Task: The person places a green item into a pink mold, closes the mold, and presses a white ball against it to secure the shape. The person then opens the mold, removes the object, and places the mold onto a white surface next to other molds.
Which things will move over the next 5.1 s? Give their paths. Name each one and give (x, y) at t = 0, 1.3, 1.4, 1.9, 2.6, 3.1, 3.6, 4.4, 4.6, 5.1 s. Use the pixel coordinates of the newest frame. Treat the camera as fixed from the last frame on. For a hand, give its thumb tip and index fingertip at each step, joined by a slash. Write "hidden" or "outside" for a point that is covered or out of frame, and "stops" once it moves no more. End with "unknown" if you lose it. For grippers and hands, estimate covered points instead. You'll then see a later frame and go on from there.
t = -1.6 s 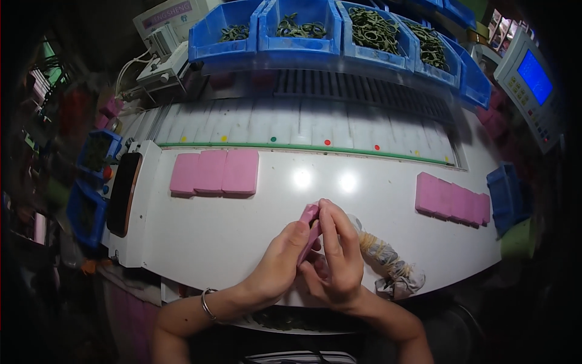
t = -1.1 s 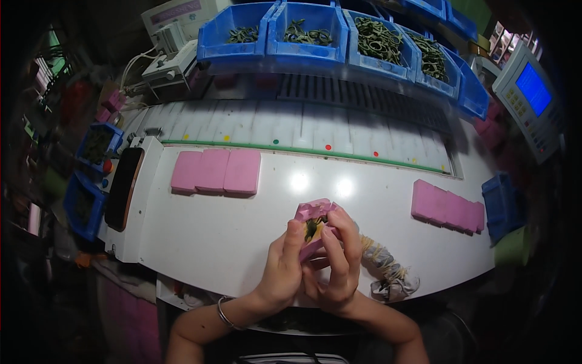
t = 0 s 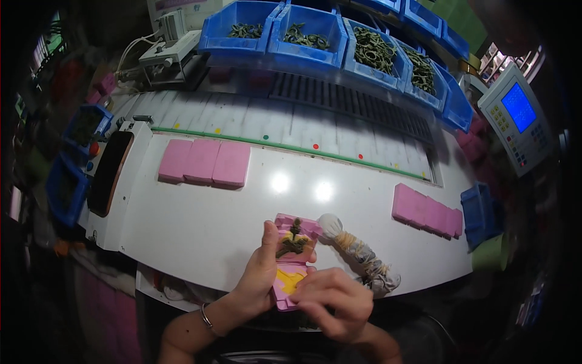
pink rubber mold: (293, 262) (286, 289) (285, 287) (276, 308) (279, 313) (279, 308) (279, 314) (286, 307) (284, 304) (289, 307)
green wax cross: (294, 241) (308, 272) (307, 271) (317, 273) (310, 292) (310, 294) (308, 298) (306, 276) (310, 276) (312, 272)
left hand: (267, 219)/(310, 241) (305, 260)/(313, 251) (303, 258)/(312, 250) (296, 274)/(304, 274) (304, 289)/(304, 295) (304, 287)/(306, 290) (304, 290)/(310, 295) (294, 273)/(305, 267) (294, 273)/(305, 265) (301, 280)/(305, 277)
right hand: (304, 295)/(305, 286) (310, 263)/(316, 261) (309, 261)/(316, 261) (336, 266)/(337, 265) (324, 300)/(318, 306) (320, 307)/(310, 312) (318, 313)/(311, 316) (325, 286)/(323, 263) (323, 284)/(322, 265) (313, 299)/(309, 285)

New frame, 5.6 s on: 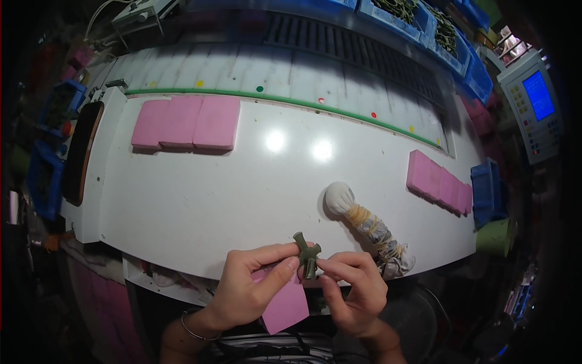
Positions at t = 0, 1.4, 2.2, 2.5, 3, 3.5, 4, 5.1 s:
pink rubber mold: (283, 300) (279, 301) (290, 250) (262, 244) (265, 275) (294, 334) (253, 280) (262, 286)
white cloth powder ball with wrapped handle: (368, 226) (368, 226) (365, 243) (338, 238) (331, 285) (331, 285) (331, 285) (320, 252)
left hand: (293, 261)/(305, 247) (280, 224)/(316, 255) (266, 187)/(312, 216) (268, 202)/(287, 193) (287, 254)/(253, 186) (313, 265)/(345, 269) (233, 205)/(291, 214) (253, 218)/(285, 200)
right hand: (322, 274)/(325, 257) (332, 232)/(324, 225) (336, 254)/(327, 226) (339, 254)/(322, 220) (330, 239)/(334, 201) (342, 268)/(328, 253) (307, 273)/(307, 249) (328, 275)/(303, 239)

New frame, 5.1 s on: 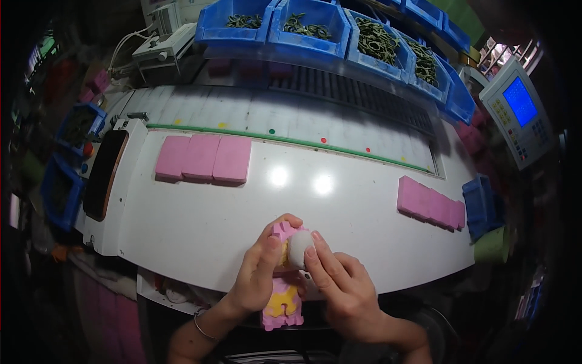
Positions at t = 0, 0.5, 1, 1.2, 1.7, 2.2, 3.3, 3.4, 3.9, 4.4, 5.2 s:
pink rubber mold: (284, 277) (286, 278) (288, 279) (290, 280) (290, 271) (310, 253) (162, 79) (159, 78) (158, 84) hidden hidden
pink rubber mold: (232, 159) (232, 159) (232, 159) (232, 159) (232, 159) (232, 159) (232, 159) (232, 159) (243, 162) (282, 218) (271, 236)
white cloth powder ball with wrapped handle: (326, 262) (336, 266) (335, 265) (332, 264) (346, 261) (368, 249) stops
left hand: (271, 236)/(295, 224) (276, 230)/(303, 223) (281, 230)/(309, 228) (283, 231)/(310, 231) (278, 222)/(311, 241) (277, 230)/(308, 221) (166, 81)/(167, 88) (166, 88)/(152, 82) (254, 184)/(253, 146) (293, 225)/(293, 220) (235, 200)/(282, 207)
right hand: (333, 287)/(311, 253) (327, 279)/(318, 258) (330, 282)/(315, 259) (333, 279)/(313, 251) (331, 275)/(319, 258) (330, 268)/(335, 236) (284, 227)/(276, 207) (278, 233)/(268, 221) (275, 236)/(271, 217) (276, 250)/(303, 193) (291, 289)/(293, 273)

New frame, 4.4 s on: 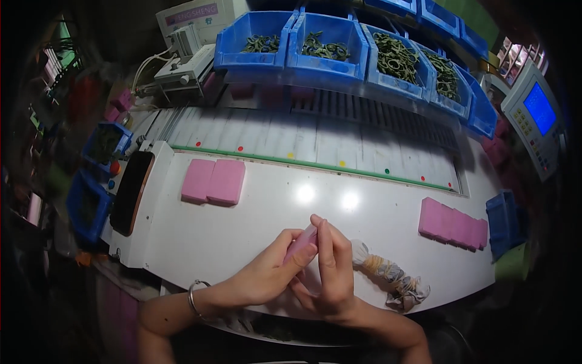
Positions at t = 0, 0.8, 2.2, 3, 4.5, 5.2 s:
pink rubber mold: (302, 246) (289, 263) (277, 311) (307, 329) (283, 275) (302, 275)
green wax cross: hidden (287, 237) (344, 284) (333, 293) hidden hidden
left hand: (313, 250)/(314, 243) (258, 226)/(304, 231) (262, 256)/(307, 276) (314, 307)/(320, 300) (246, 206)/(287, 217) (274, 213)/(304, 225)
right hand: (296, 271)/(323, 221) (308, 309)/(309, 296) (362, 290)/(361, 275) (342, 309)/(350, 290) (295, 309)/(295, 298) (317, 302)/(311, 293)

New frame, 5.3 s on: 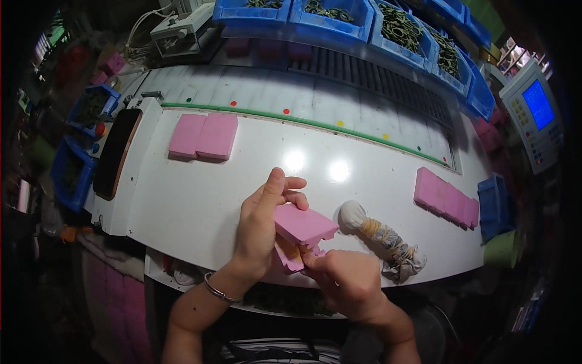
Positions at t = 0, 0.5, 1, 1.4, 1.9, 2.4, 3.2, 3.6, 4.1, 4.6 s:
pink rubber mold: (302, 234) (302, 235) (308, 230) (301, 228) (297, 229) (311, 242) (320, 253) (320, 256) (305, 227) (308, 235)
white cloth powder ball with wrapped handle: (382, 238) (382, 238) (382, 238) (382, 238) (382, 238) (358, 237) (358, 236) (359, 236) (351, 265) (354, 249)
left hand: (272, 167)/(300, 184) (275, 167)/(304, 186) (276, 168)/(306, 187) (271, 165)/(302, 183) (284, 181)/(326, 204) (292, 192)/(328, 216) (295, 200)/(331, 229) (299, 205)/(331, 228) (286, 201)/(306, 176) (292, 203)/(302, 182)
right hand: (314, 266)/(311, 261) (313, 272)/(309, 264) (320, 271)/(315, 254) (335, 265)/(331, 247) (357, 234)/(353, 208) (345, 254)/(335, 229) (349, 252)/(338, 230) (351, 253)/(335, 226) (354, 288)/(335, 254) (362, 273)/(336, 235)

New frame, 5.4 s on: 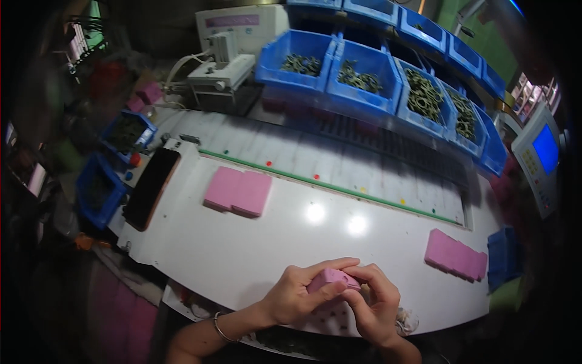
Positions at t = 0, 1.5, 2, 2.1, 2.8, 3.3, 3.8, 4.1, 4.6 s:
pink rubber mold: (332, 282) (214, 116) hidden hidden hidden hidden hidden hidden hidden
pink rubber mold: (252, 193) (304, 255) (340, 275) (339, 277) (345, 299) (331, 312) (325, 326) (319, 319) (317, 316)
green wax cross: hidden hidden (345, 271) (344, 282) (355, 287) (343, 291) (349, 313) (344, 309) (336, 303)
left hand: (342, 283)/(351, 255) (316, 267)/(307, 228) (334, 267)/(351, 268) (324, 261)/(351, 268) (330, 276)/(349, 277) (329, 279)/(350, 263) (341, 343)/(360, 296) (343, 302)/(351, 284) (337, 288)/(350, 285)
right hand: (341, 291)/(346, 273) (296, 296)/(325, 243) (329, 298)/(356, 266) (326, 302)/(356, 279) (351, 314)/(355, 297) (358, 284)/(357, 280) (356, 273)/(324, 294) (348, 299)/(350, 285) (359, 287)/(360, 275)

